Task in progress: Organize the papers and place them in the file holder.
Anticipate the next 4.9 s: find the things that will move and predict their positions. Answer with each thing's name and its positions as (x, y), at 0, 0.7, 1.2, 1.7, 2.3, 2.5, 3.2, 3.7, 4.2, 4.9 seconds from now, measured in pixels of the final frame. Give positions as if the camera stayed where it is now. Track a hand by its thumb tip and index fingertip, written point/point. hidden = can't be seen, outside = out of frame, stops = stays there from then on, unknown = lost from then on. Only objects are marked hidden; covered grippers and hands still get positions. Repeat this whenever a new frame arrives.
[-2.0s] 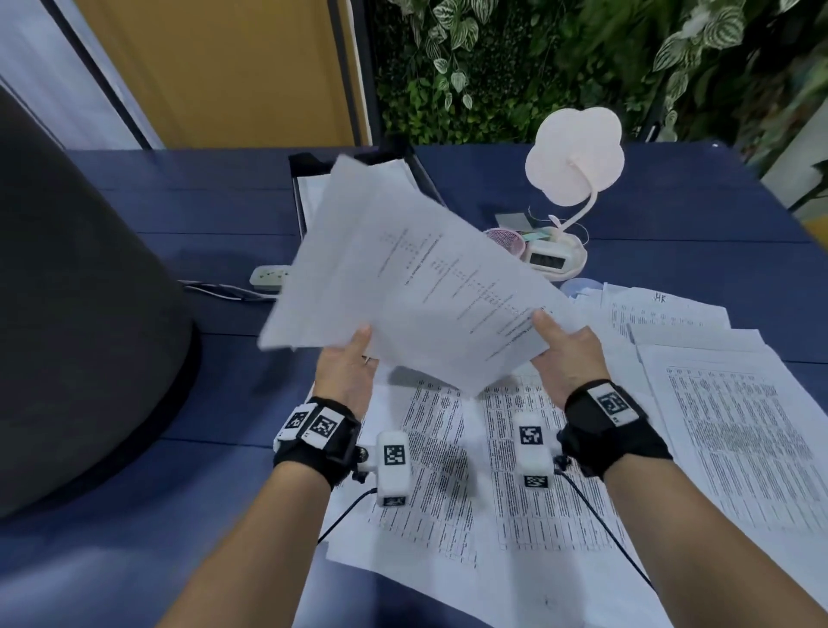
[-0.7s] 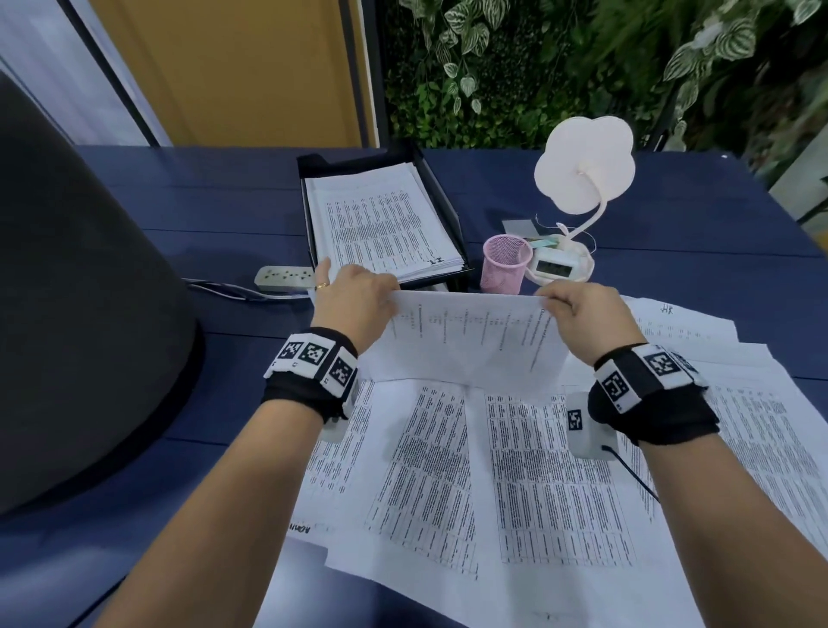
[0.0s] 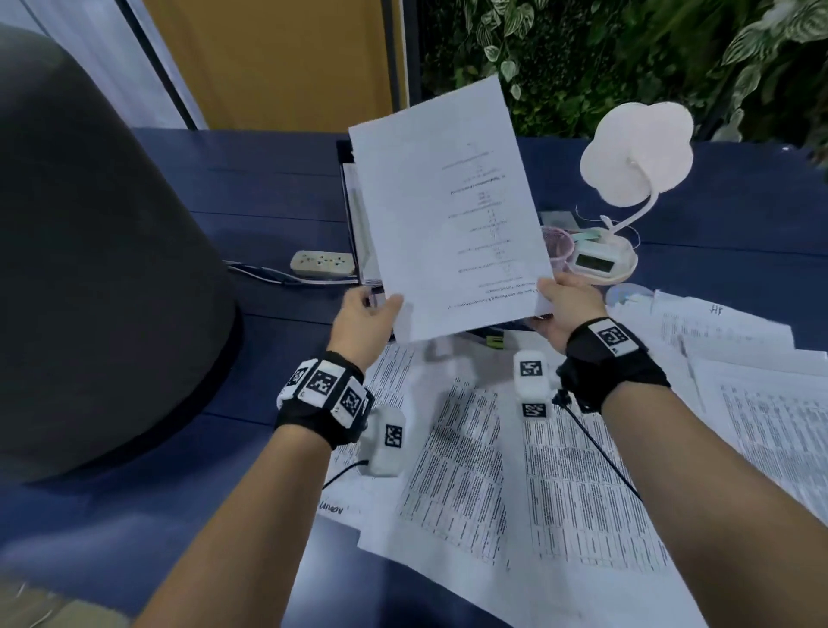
lightly printed paper stack: (449, 214) (417, 201) (416, 211) (420, 217) stops
paper stack with printed table: (589, 473) (589, 473) (589, 473) (589, 473) (589, 473) (589, 473) (559, 437) (574, 463) (581, 472) (566, 459)
left hand: (397, 294)/(371, 288) (372, 257)/(372, 253) (375, 263)/(369, 273) (388, 299)/(371, 271) (474, 386)/(462, 353) (509, 409)/(491, 365) (488, 358)/(492, 329) (470, 413)/(434, 376) (461, 416)/(432, 386) (524, 398)/(498, 376)
right hand: (536, 284)/(529, 275) (489, 237)/(482, 223) (485, 244)/(487, 249) (533, 303)/(527, 300) (599, 412)/(612, 400) (605, 417)/(619, 399) (614, 384)/(630, 375) (651, 420)/(642, 417) (647, 433)/(647, 436) (640, 419)/(629, 412)

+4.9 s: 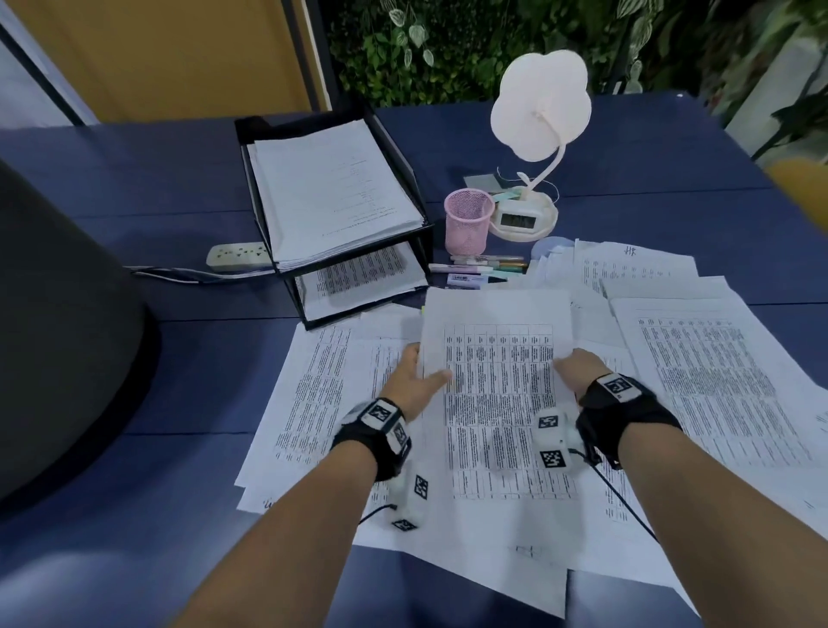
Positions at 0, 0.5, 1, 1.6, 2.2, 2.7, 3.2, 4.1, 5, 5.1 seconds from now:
paper stack with printed table: (502, 412) (477, 349) (449, 252) (446, 271) (400, 360) (372, 302) (343, 281) (352, 276) stops
left hand: (456, 360)/(432, 343) (428, 331)/(417, 306) (392, 257)/(372, 232) (388, 283)/(367, 271) (368, 381)/(359, 376) (331, 348)/(329, 345) (304, 328)/(300, 323) (322, 311)/(317, 305) (336, 345)/(334, 335) (345, 355)/(343, 346)
right hand: (568, 362)/(560, 357) (534, 326)/(535, 326) (513, 254)/(517, 236) (501, 304)/(505, 289) (486, 384)/(485, 383) (442, 323)/(443, 325) (414, 283)/(414, 275) (407, 287)/(410, 275) (465, 314)/(461, 314) (479, 328)/(475, 327)

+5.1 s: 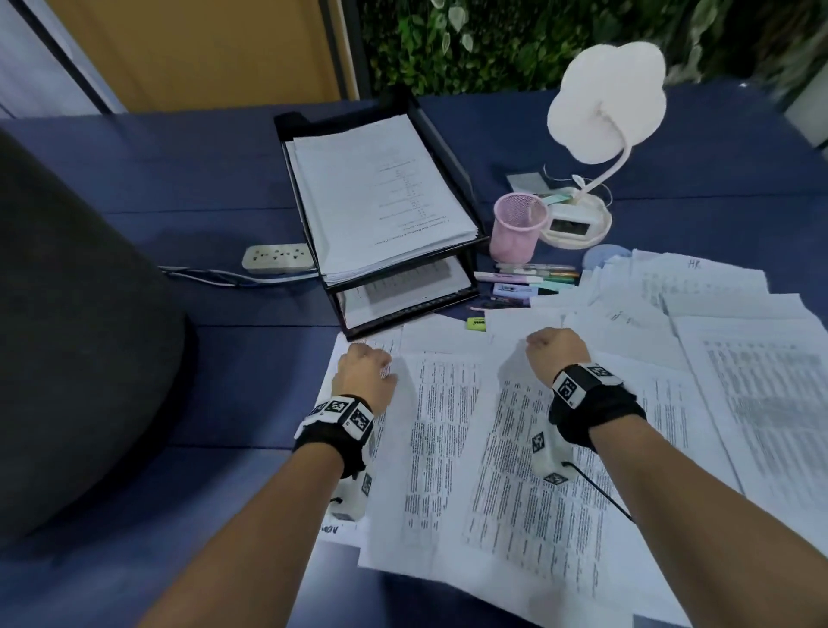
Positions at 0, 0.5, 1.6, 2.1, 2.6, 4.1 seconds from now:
paper stack with printed table: (541, 479) (541, 479) (530, 477) (508, 489) (509, 439) (534, 280)
left hand: (390, 371)/(386, 359) (482, 409)/(463, 385) (487, 408)/(465, 389) (478, 420)/(467, 394) (454, 382)/(445, 358) (459, 272)/(441, 246)
right hand: (531, 346)/(525, 343) (592, 403)/(624, 385) (614, 381)/(641, 368) (609, 398)/(607, 378) (632, 355)/(637, 357) (597, 281)/(607, 255)

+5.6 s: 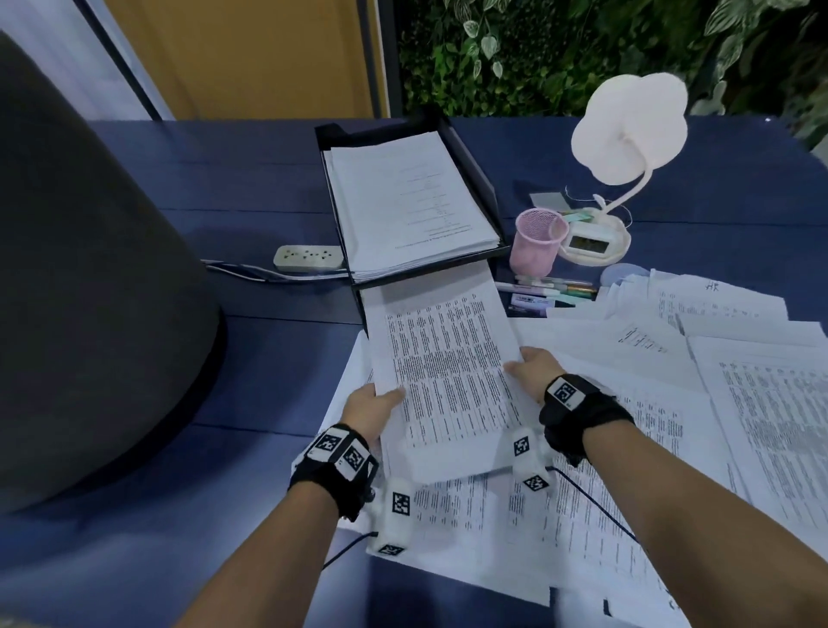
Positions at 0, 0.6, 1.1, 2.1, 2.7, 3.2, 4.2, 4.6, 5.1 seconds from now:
paper stack with printed table: (446, 366) (428, 293) (432, 261) (467, 298) stops
paper stack marked H.R.: (615, 518) (615, 518) (615, 518) (615, 518) (582, 466) (519, 457) (527, 466) (543, 432) (570, 484)
left hand: (403, 388)/(400, 389) (387, 323)/(376, 319) (398, 317)/(382, 295) (469, 392)/(463, 376) (525, 411)/(516, 404) (442, 399)/(430, 372) (514, 391)/(488, 366) (511, 369)/(512, 357) (510, 388)/(503, 362)
right hand: (507, 363)/(517, 354) (497, 347)/(488, 336) (486, 292)/(484, 283) (576, 365)/(571, 361) (623, 431)/(645, 407) (654, 416)/(680, 405) (595, 420)/(639, 395) (630, 392)/(657, 400) (681, 436)/(683, 435)

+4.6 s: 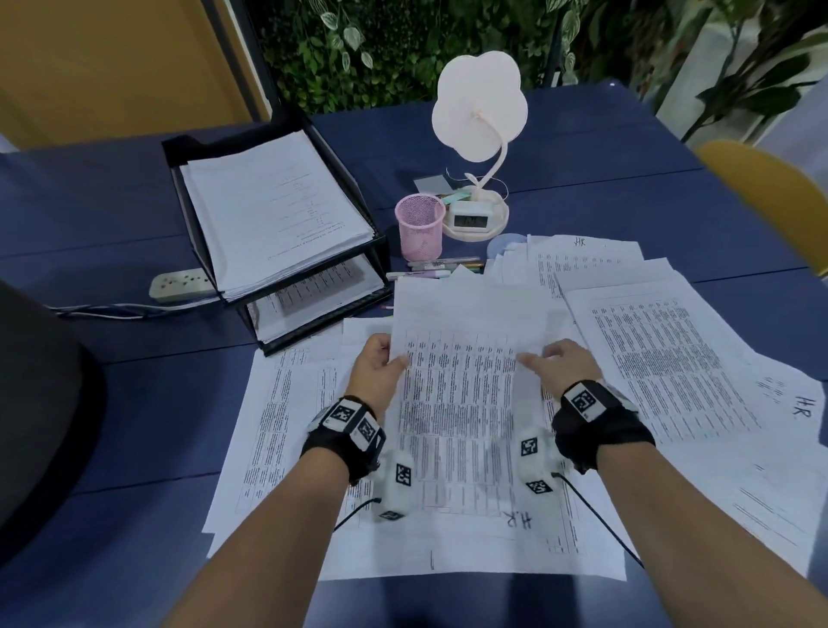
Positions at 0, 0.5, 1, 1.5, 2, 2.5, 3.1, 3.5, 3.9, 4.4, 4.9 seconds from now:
paper stack marked H.R.: (459, 408) (496, 450) (472, 446) (435, 351) (434, 273) (412, 251) (364, 241) (298, 197) (262, 195) (266, 204) (271, 210)
left hand: (405, 356)/(404, 345) (412, 375)/(404, 351) (398, 363)/(401, 369) (386, 316)/(365, 291) (364, 281)/(347, 254) (362, 282)/(344, 264) (320, 286)/(300, 270) (263, 299)/(251, 269) (238, 266)/(224, 241) (239, 272)/(240, 261) (282, 310)/(266, 280)
right hand: (519, 354)/(545, 355) (568, 383)/(571, 381) (541, 368)/(543, 375) (499, 330)/(504, 337) (502, 276)/(506, 255) (495, 320)/(490, 302) (465, 316)/(463, 310) (396, 263)/(387, 245) (361, 218)/(350, 210) (366, 226)/(364, 223) (413, 270)/(411, 266)

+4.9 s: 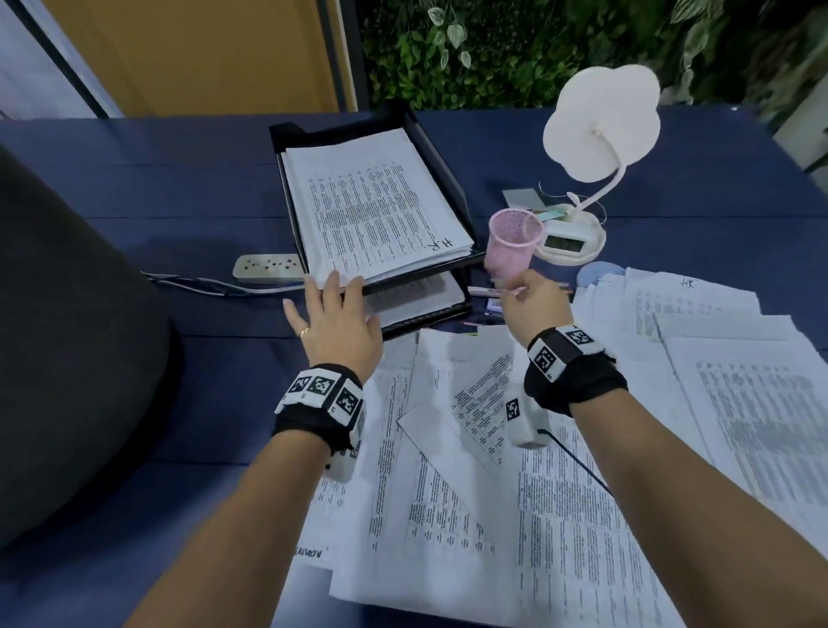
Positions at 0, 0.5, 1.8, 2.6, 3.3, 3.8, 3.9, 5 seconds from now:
paper stack marked IT: (582, 531) (582, 531) (598, 493) (589, 299) (480, 361) (439, 381) (430, 359) (393, 305)
left hand: (370, 316)/(357, 281) (476, 392)/(468, 362) (553, 420)/(542, 402) (499, 309)/(481, 281) (442, 370)/(424, 354) (400, 379)/(379, 382) (387, 381)/(380, 384) (343, 325)/(341, 322)
right hand: (509, 292)/(506, 287) (587, 396)/(592, 390) (641, 444)/(654, 415) (640, 329)/(646, 314) (570, 422)/(563, 409) (531, 410)/(520, 408) (518, 392)/(509, 393) (452, 291)/(448, 283)

